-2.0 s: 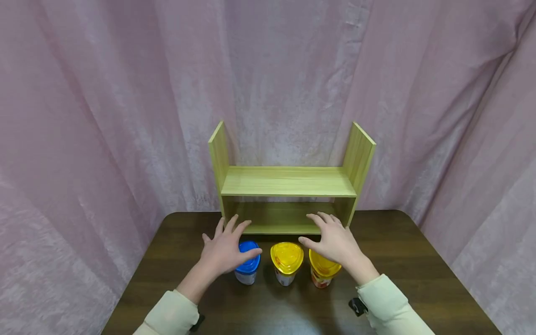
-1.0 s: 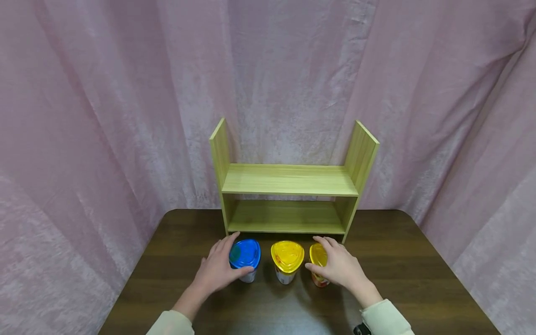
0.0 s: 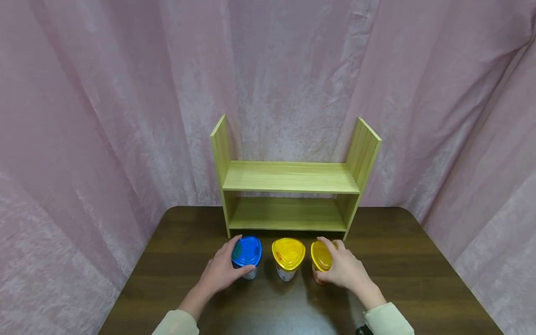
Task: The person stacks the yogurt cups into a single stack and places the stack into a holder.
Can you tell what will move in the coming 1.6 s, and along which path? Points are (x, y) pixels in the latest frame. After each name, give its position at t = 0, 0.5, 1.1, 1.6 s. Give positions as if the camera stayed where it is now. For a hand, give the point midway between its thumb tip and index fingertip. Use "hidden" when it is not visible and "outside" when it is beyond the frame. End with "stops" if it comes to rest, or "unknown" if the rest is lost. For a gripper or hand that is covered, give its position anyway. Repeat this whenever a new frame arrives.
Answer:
yogurt cup with yellow lid: (322, 260) (327, 252) (327, 230) (313, 219)
right hand: (314, 254) (321, 245) (319, 220) (306, 209)

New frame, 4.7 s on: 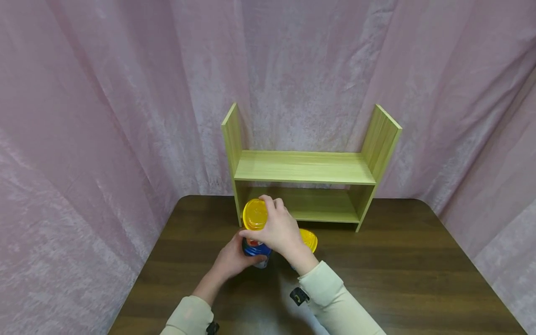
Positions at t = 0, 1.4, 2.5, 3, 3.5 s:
right hand: (249, 214) (249, 210) (255, 216) (271, 212) (286, 213)

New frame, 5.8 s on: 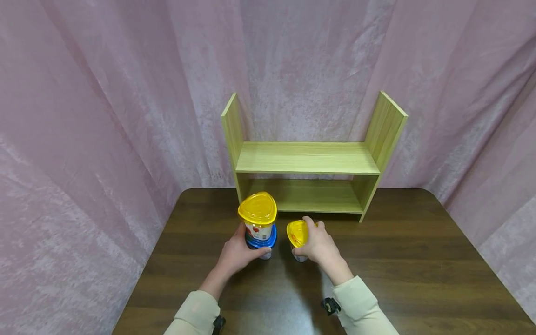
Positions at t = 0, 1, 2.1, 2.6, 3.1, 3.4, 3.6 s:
yogurt cup with yellow lid: (298, 238) (302, 235) (302, 220) (305, 209) (304, 198) (303, 193) (301, 188)
right hand: (296, 234) (300, 229) (300, 212) (301, 200) (302, 188) (300, 183) (298, 180)

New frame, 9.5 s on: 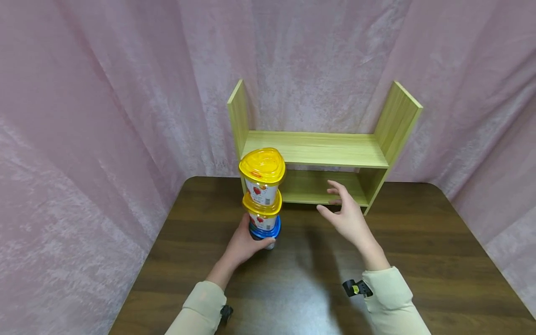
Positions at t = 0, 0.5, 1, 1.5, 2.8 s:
right hand: (320, 193) (340, 194) (360, 185) (379, 178) (384, 155)

